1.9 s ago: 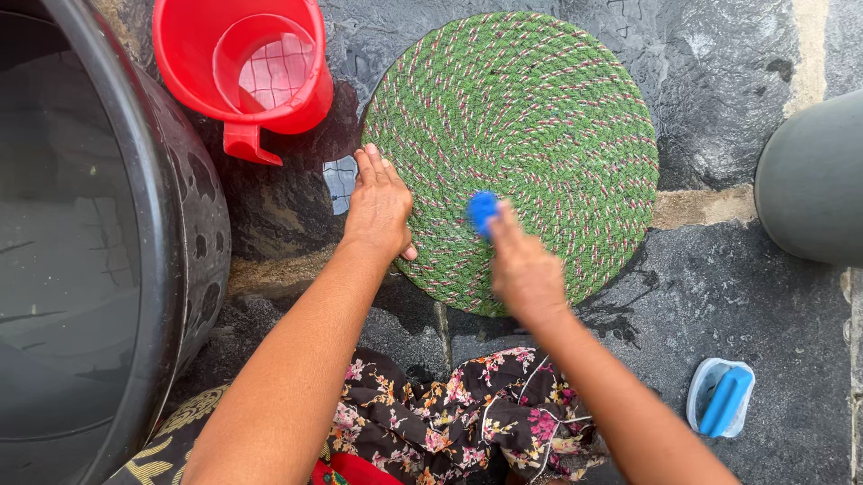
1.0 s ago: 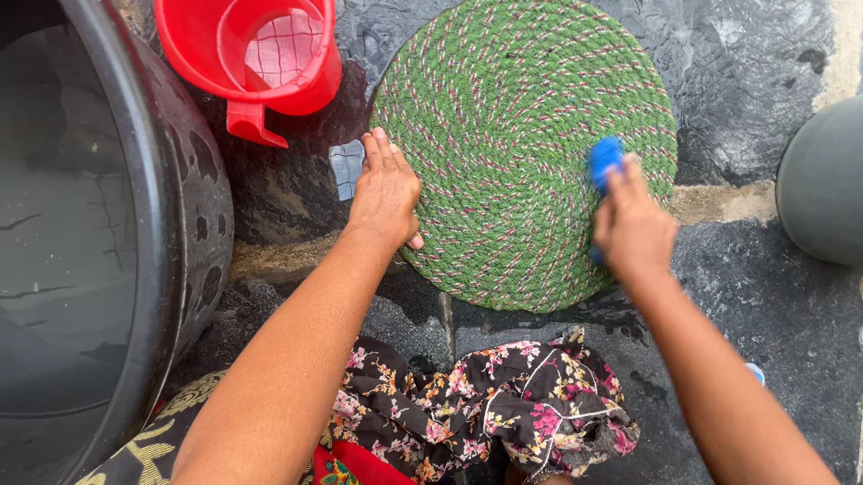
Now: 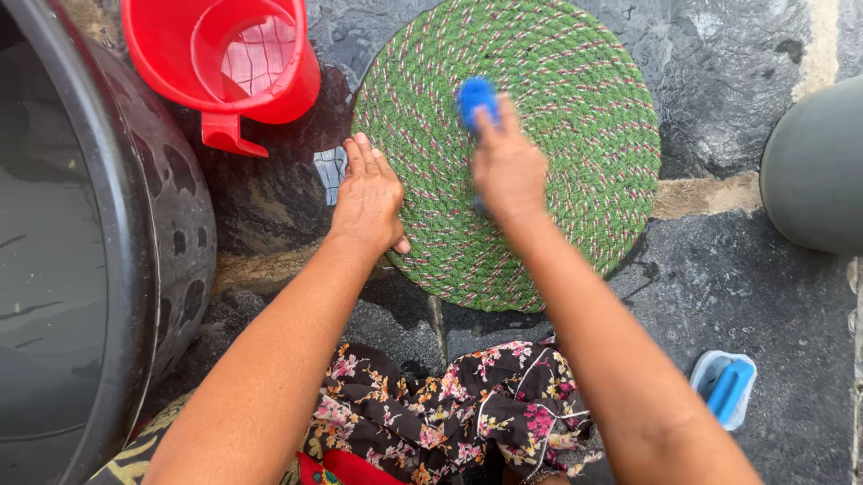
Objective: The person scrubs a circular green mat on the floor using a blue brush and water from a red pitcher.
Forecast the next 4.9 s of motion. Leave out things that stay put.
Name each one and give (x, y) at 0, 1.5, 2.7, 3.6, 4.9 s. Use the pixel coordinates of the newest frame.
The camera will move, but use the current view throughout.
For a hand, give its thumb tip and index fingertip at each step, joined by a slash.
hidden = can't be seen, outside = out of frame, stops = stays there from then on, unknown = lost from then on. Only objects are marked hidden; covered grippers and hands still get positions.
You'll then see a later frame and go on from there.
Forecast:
blue scrub brush: (483, 135) (611, 233) (591, 225) (575, 185) (586, 143)
right hand: (483, 146)/(480, 110) (600, 221)/(638, 200) (583, 236)/(577, 204) (565, 197)/(573, 164) (574, 144)/(577, 124)

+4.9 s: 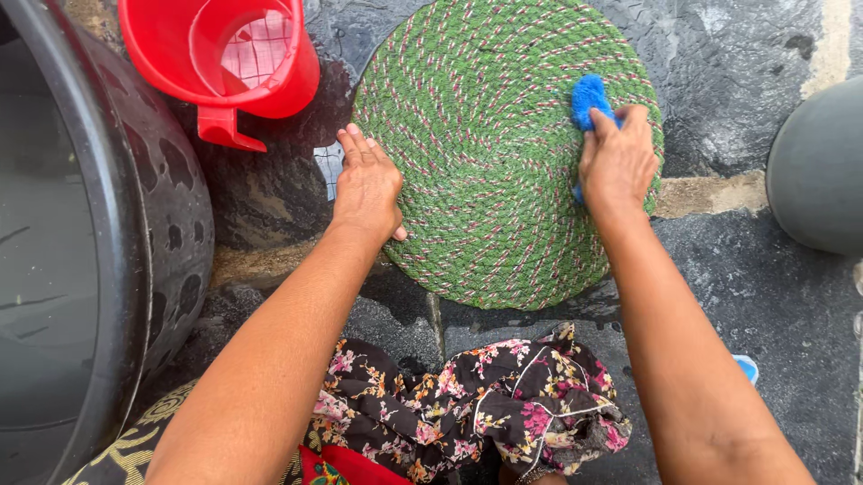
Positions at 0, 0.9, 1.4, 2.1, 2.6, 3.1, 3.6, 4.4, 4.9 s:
blue scrub brush: (589, 135) (485, 125) (585, 94) (637, 163) (555, 239) (571, 268) (596, 228) (527, 278) (480, 281)
right hand: (576, 136)/(579, 115) (483, 137)/(483, 115) (569, 88)/(576, 75) (628, 157)/(634, 145) (553, 245)/(549, 229) (564, 267)/(567, 246) (588, 230)/(593, 218) (520, 281)/(528, 274) (478, 284)/(487, 279)

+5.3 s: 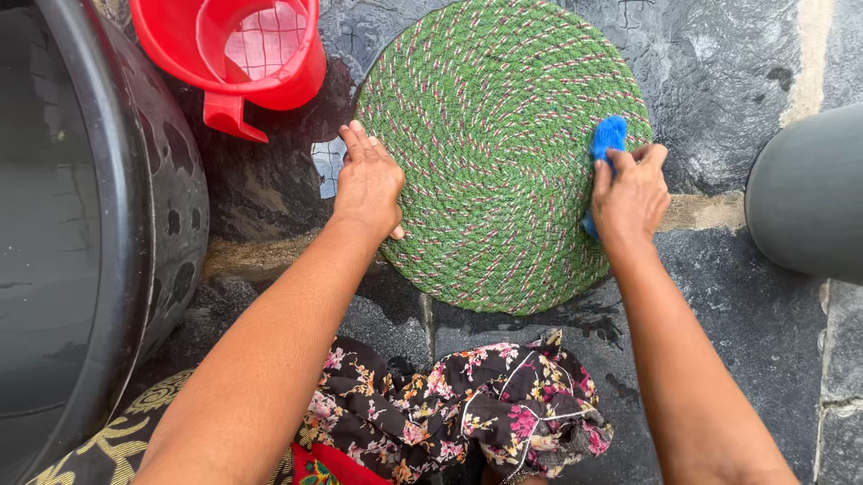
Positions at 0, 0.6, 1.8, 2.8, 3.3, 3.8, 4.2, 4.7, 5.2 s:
round green braided mat: (504, 155) (504, 155) (529, 187) (640, 2) (515, 76) (529, 105) (545, 167) (570, 152) (554, 132)
blue scrub brush: (604, 175) (584, 154) (638, 158) (676, 141) (581, 196) (601, 208) (675, 257) (631, 158) (607, 170)
left hand: (395, 236)/(369, 137) (403, 234)/(370, 140) (434, 139)/(409, 109) (574, 207)/(580, 205) (508, 269)/(518, 260) (534, 285)/(526, 271) (566, 251)/(550, 217) (506, 225)/(491, 160) (516, 119)/(518, 43)
right hand: (587, 166)/(598, 160) (569, 154)/(593, 128) (623, 151)/(670, 117) (701, 96)/(689, 91) (562, 177)/(617, 158) (594, 182)/(642, 157) (665, 239)/(706, 209) (617, 170)/(648, 136) (593, 180)/(615, 147)

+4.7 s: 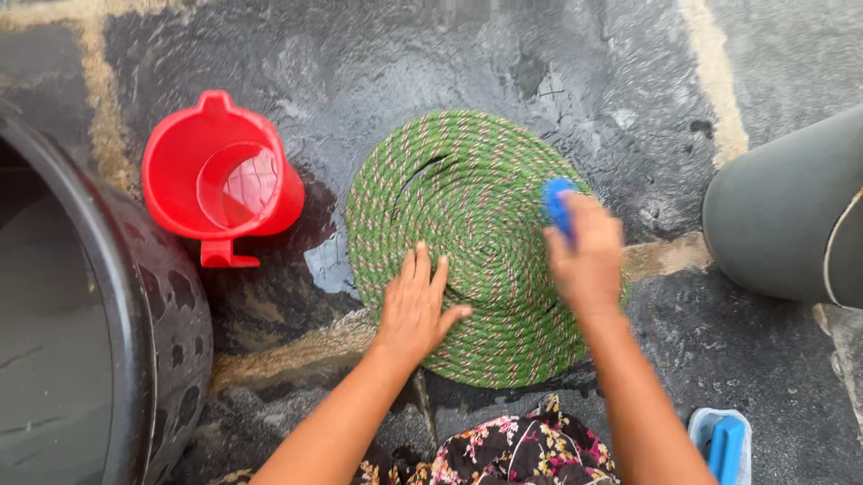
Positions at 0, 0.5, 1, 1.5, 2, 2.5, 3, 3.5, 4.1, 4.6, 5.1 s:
round green braided mat: (485, 248) (479, 226) (475, 247) stops
blue scrub brush: (566, 226) (553, 237) (554, 183) (401, 183) (382, 208) (582, 240) (588, 217) (545, 196) (521, 199) (522, 202) (533, 230)
left hand: (468, 307)/(442, 251) (463, 207)/(448, 146) (376, 306)/(362, 228) (374, 312)/(357, 236) (375, 314)/(359, 239) (373, 310)/(358, 237) (478, 272)/(475, 195) (488, 296)/(499, 202) (472, 265)/(485, 169) (468, 275)/(479, 171) (422, 277)/(402, 201)
right hand: (558, 239)/(575, 205) (544, 248)/(555, 216) (545, 182)/(555, 164) (405, 182)/(405, 167) (378, 201)/(372, 180) (573, 228)/(587, 206) (573, 208)/(604, 171) (548, 197)/(566, 163) (525, 215)/(519, 184) (526, 217)/(522, 179) (537, 239)/(527, 210)

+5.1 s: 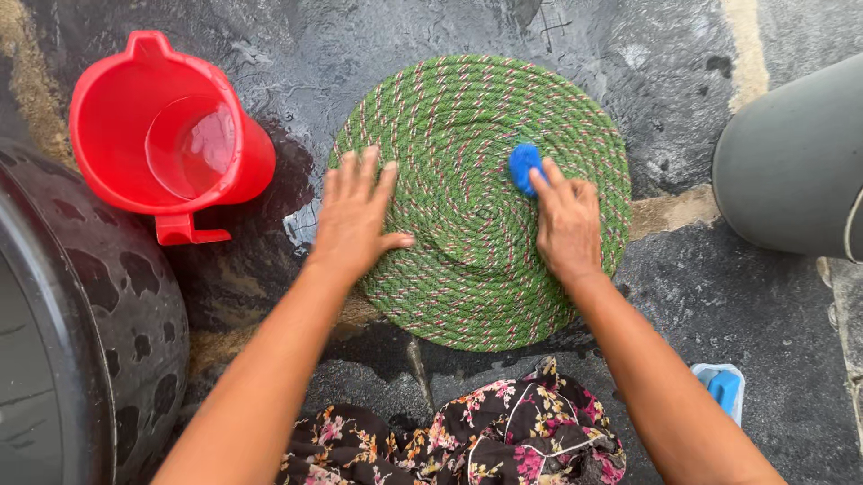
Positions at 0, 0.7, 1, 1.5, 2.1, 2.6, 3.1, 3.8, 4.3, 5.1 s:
blue scrub brush: (537, 193) (456, 254) (465, 239) (585, 185) (567, 154) (473, 104) (382, 161) (484, 304) (494, 286) (454, 266)
left hand: (417, 244)/(393, 161) (369, 262)/(353, 173) (371, 260)/(355, 173) (371, 260)/(354, 175) (378, 261)/(361, 175) (379, 264)/(358, 178) (378, 261)/(359, 174) (374, 260)/(360, 201) (380, 304)/(380, 261) (396, 293)/(391, 292)
right hand: (540, 202)/(530, 170) (453, 261)/(445, 238) (449, 239)/(447, 224) (568, 181)/(579, 168) (553, 150)/(559, 132) (474, 104)/(469, 83) (393, 168)/(384, 135) (475, 316)/(481, 282) (486, 303)/(487, 264) (444, 272)/(446, 241)

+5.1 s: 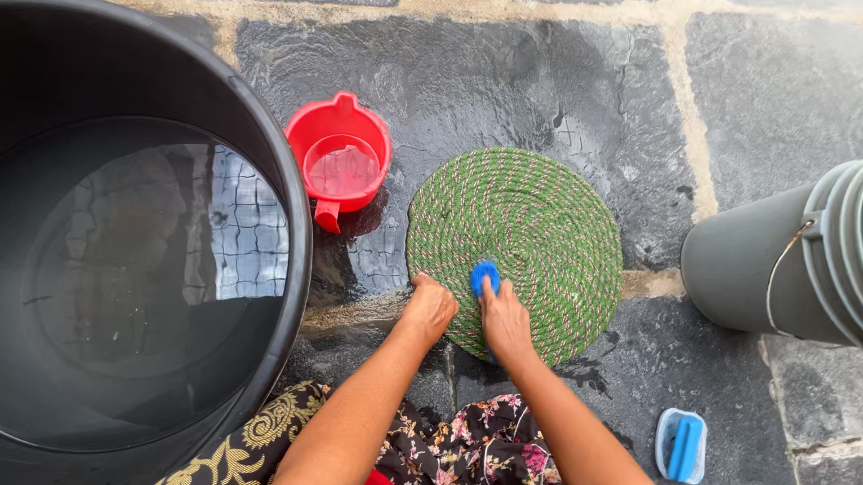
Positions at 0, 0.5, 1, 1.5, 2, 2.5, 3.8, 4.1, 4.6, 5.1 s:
blue scrub brush: (489, 296) (471, 290) (445, 309) (540, 303) (578, 277) (488, 239) (489, 228) (599, 252) (421, 248) (576, 226)
left hand: (442, 310)/(436, 310) (443, 304)/(444, 305) (430, 292)/(428, 264) (429, 328)/(425, 265) (426, 330)/(423, 267) (425, 333)/(423, 270) (419, 327)/(421, 269) (423, 332)/(423, 269) (426, 332)/(423, 269) (420, 302)/(423, 271)
right hand: (482, 299)/(487, 278) (465, 294)/(468, 275) (438, 320)/(434, 294) (530, 297)/(539, 281) (569, 265)/(578, 255) (485, 242)/(485, 232) (486, 220)/(494, 207) (592, 232)/(603, 228) (417, 249)/(413, 229) (573, 215)/(587, 207)

